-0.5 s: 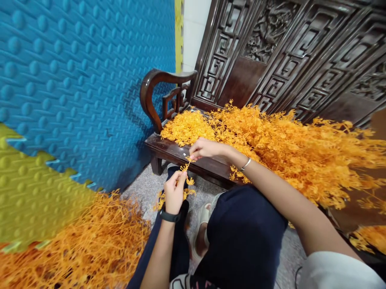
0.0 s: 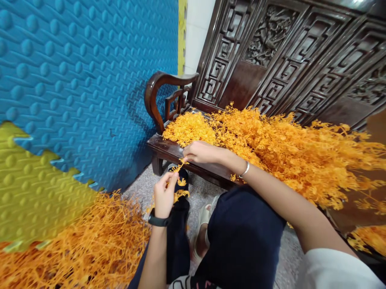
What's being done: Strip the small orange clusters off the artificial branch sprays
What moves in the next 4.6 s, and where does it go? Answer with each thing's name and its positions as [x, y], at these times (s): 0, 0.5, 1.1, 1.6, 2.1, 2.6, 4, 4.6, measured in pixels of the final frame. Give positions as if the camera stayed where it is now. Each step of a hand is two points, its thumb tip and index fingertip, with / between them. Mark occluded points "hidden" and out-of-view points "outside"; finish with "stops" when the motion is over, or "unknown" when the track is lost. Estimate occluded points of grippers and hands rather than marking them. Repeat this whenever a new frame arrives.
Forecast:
orange artificial branch spray: [178, 184] [177, 183] [164, 192] [173, 187] [181, 185] [182, 183] [176, 189] [170, 191]
left hand: [178, 174]/[179, 179] [177, 174]/[178, 178] [163, 176]/[164, 180] [170, 173]/[172, 169] [181, 175]/[182, 174] [185, 172]/[184, 182] [179, 172]/[177, 182] [174, 172]/[172, 183]
right hand: [184, 160]/[189, 162] [183, 160]/[186, 160] [223, 121]/[220, 123] [177, 158]/[172, 157] [182, 166]/[177, 165] [191, 139]/[189, 145] [180, 169]/[184, 174] [173, 163]/[174, 166]

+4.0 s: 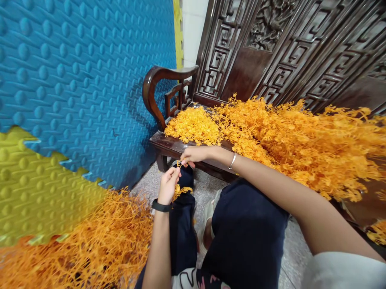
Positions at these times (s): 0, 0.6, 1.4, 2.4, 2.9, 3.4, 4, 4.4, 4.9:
orange artificial branch spray: [179, 185] [174, 186] [178, 182] [181, 176] [186, 171] [186, 183] [183, 174] [179, 172] [184, 192]
left hand: [181, 168]/[180, 177] [176, 168]/[175, 179] [176, 171]/[178, 167] [183, 169]/[180, 167] [186, 171]/[186, 176] [180, 169]/[180, 172] [180, 171]/[176, 157] [187, 173]/[177, 168] [188, 172]/[188, 174]
right hand: [183, 165]/[187, 169] [175, 159]/[177, 162] [191, 129]/[186, 126] [184, 168]/[186, 170] [205, 126]/[206, 132] [199, 137]/[201, 118] [186, 169]/[190, 168] [185, 171]/[188, 165] [187, 171]/[191, 171]

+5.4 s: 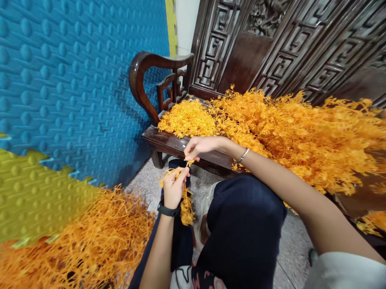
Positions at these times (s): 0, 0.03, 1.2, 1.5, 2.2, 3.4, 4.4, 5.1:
orange artificial branch spray: [185, 193] [187, 195] [181, 172] [182, 177] [182, 180] [175, 204] [177, 193] [176, 192]
left hand: [188, 169]/[189, 177] [186, 169]/[187, 178] [181, 169]/[180, 168] [179, 168]/[177, 169] [177, 166]/[179, 175] [126, 172]/[152, 194] [180, 170]/[181, 180] [180, 169]/[184, 168]
right hand: [188, 161]/[195, 162] [189, 153]/[194, 155] [181, 170]/[185, 168] [182, 171]/[184, 170] [180, 151]/[183, 151] [187, 182]/[164, 172] [164, 163]/[169, 167] [188, 134]/[191, 116]

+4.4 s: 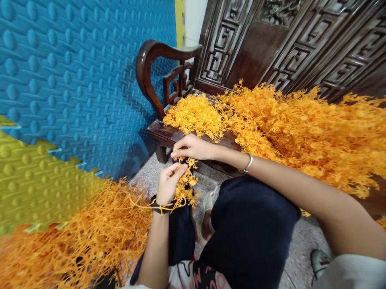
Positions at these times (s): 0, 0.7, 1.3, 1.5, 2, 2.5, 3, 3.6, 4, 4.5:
orange artificial branch spray: [183, 188] [182, 187] [181, 190] [179, 190] [178, 192] [188, 189] [184, 190] [187, 188] [175, 191] [179, 190]
left hand: [186, 165]/[186, 175] [185, 164]/[189, 163] [188, 167]/[191, 168] [186, 168]/[189, 168] [188, 168]/[190, 168] [190, 162]/[193, 166] [186, 161]/[188, 166] [187, 160]/[190, 164] [173, 160]/[176, 165] [176, 160]/[178, 166]
right hand: [169, 157]/[174, 161] [195, 129]/[197, 110] [203, 130]/[210, 112] [211, 125]/[210, 116] [192, 144]/[188, 147] [186, 144]/[190, 147] [197, 132]/[196, 122] [185, 148]/[193, 152] [216, 114]/[219, 105] [183, 172]/[183, 174]

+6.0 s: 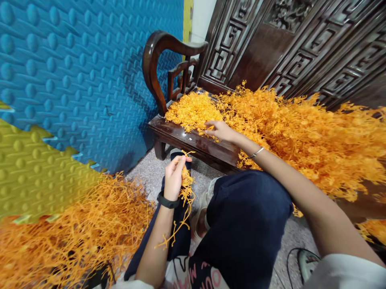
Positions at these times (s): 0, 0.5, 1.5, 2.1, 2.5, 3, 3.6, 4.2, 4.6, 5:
orange artificial branch spray: [186, 187] [193, 180] [194, 186] [184, 189] [185, 182] [186, 183] [180, 183] [191, 175] [190, 169] [188, 170]
left hand: [186, 157]/[192, 160] [192, 161]/[189, 151] [192, 159]/[194, 162] [177, 156]/[181, 155] [177, 155]/[176, 148] [187, 158]/[186, 159] [172, 155]/[172, 158] [181, 156]/[179, 155] [179, 156]/[176, 155] [182, 157]/[175, 155]
right hand: [205, 132]/[203, 127] [193, 167]/[194, 162] [195, 153]/[201, 157] [216, 120]/[216, 116] [190, 159]/[191, 163] [185, 153]/[194, 160] [225, 113]/[222, 113] [188, 168]/[184, 165] [187, 158]/[188, 157] [185, 161]/[186, 158]

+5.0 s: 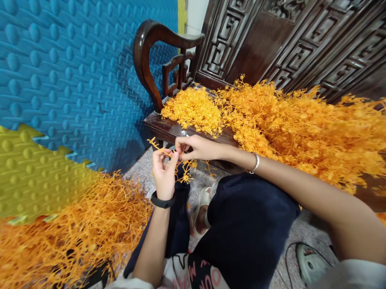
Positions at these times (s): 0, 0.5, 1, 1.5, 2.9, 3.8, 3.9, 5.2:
orange artificial branch spray: [184, 168] [189, 171] [189, 174] [182, 169] [175, 177] [182, 162] [182, 163] [174, 165]
left hand: [177, 154]/[170, 152] [178, 154]/[179, 154] [182, 153]/[178, 164] [175, 150]/[173, 161] [164, 152]/[168, 157] [179, 153]/[179, 153] [180, 155]/[178, 154] [183, 163]/[174, 153]
right hand: [181, 159]/[182, 155] [183, 160]/[182, 157] [186, 153]/[189, 150] [175, 144]/[177, 143] [191, 171]/[187, 163] [182, 152]/[184, 152] [183, 153]/[184, 151] [180, 154]/[183, 155]

